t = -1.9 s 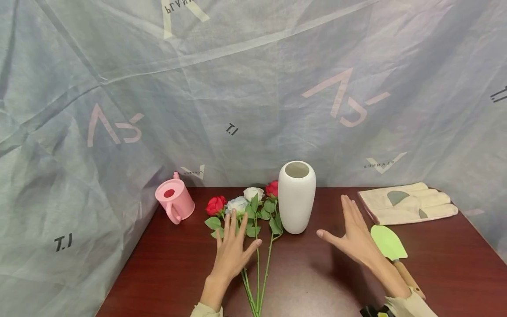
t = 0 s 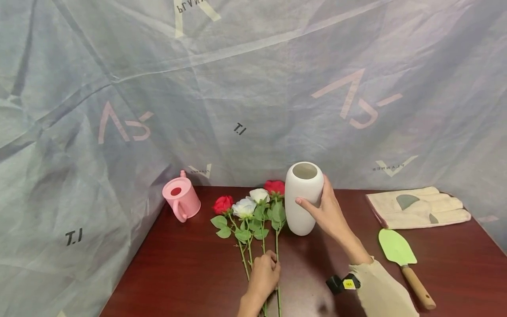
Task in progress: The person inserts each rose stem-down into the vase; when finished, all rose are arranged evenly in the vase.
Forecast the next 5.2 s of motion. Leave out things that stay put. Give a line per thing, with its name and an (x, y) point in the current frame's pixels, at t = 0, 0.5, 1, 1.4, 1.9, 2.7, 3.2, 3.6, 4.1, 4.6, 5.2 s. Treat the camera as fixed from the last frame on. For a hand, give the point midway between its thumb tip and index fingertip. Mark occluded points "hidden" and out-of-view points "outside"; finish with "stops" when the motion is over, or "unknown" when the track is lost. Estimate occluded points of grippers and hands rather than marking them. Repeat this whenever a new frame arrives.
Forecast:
red rose: (277, 225) (265, 219) (238, 215) (239, 210) (231, 229) (195, 209) (211, 184) (222, 172) (225, 167) (221, 168) (230, 164)
left hand: (281, 262) (277, 257) (261, 239) (255, 234) (255, 231) (217, 199) (239, 173) (253, 166) (254, 163) (253, 168) (265, 163)

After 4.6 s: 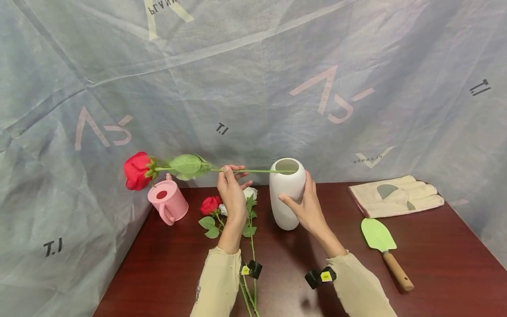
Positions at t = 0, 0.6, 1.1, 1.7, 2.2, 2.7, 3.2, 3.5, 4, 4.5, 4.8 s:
red rose: (204, 169) (213, 165) (213, 165) (226, 147) (235, 145) (255, 140) (289, 141) (295, 161) stops
left hand: (235, 168) (247, 162) (235, 163) (250, 153) (261, 154) (273, 157) (287, 161) (274, 171) (236, 228) (255, 249) (260, 246)

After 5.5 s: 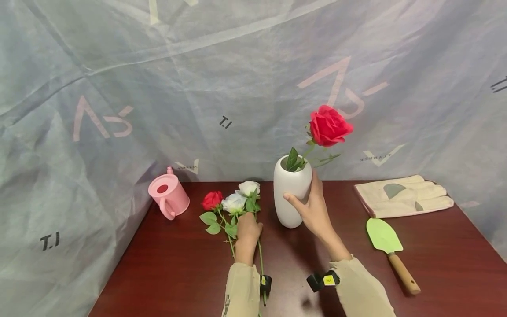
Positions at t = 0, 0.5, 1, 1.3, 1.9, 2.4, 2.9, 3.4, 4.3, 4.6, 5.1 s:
white rose: (255, 219) (254, 217) (244, 214) (226, 196) (207, 160) (224, 151) (234, 145) (254, 137) (282, 143) (286, 146) (283, 152)
left hand: (260, 224) (259, 227) (250, 214) (230, 196) (214, 160) (236, 153) (250, 148) (265, 144) (290, 148) (286, 150) (243, 223)

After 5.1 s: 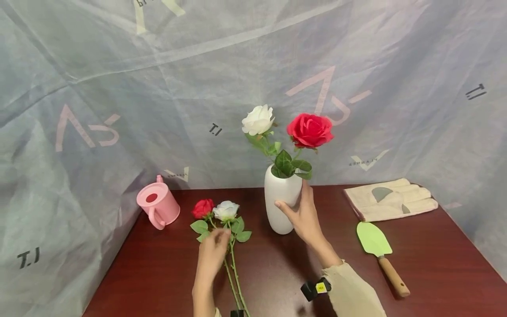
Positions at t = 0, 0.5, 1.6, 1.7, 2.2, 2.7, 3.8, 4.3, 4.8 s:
pale blue rose: (231, 245) (231, 245) (230, 238) (228, 238) (226, 236) (221, 231) (181, 183) (191, 171) (212, 161)
left hand: (234, 229) (232, 245) (233, 235) (232, 235) (228, 232) (223, 226) (179, 180) (189, 167) (218, 158)

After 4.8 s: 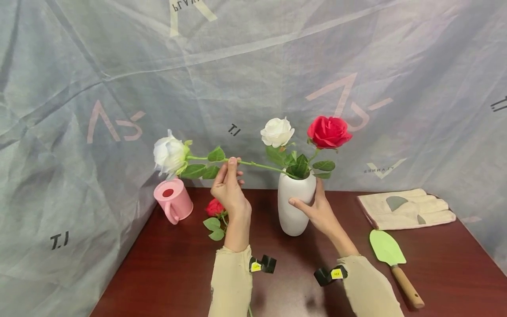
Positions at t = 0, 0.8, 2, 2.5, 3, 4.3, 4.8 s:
pale blue rose: (232, 161) (261, 156) (284, 162) stops
red rose: (225, 226) (225, 226) (225, 226) (225, 226) (235, 236) (206, 220) (214, 191)
left hand: (238, 158) (265, 155) (254, 212) (232, 245) (240, 253) (217, 221) (236, 188)

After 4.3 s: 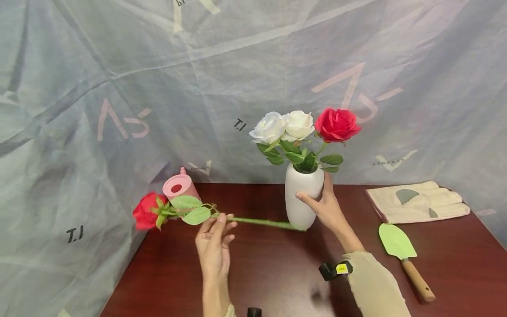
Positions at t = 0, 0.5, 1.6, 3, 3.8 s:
red rose: (214, 216) (221, 186) (250, 154) (282, 158) (292, 166)
left hand: (224, 217) (242, 183) (275, 161) (301, 165) (288, 185)

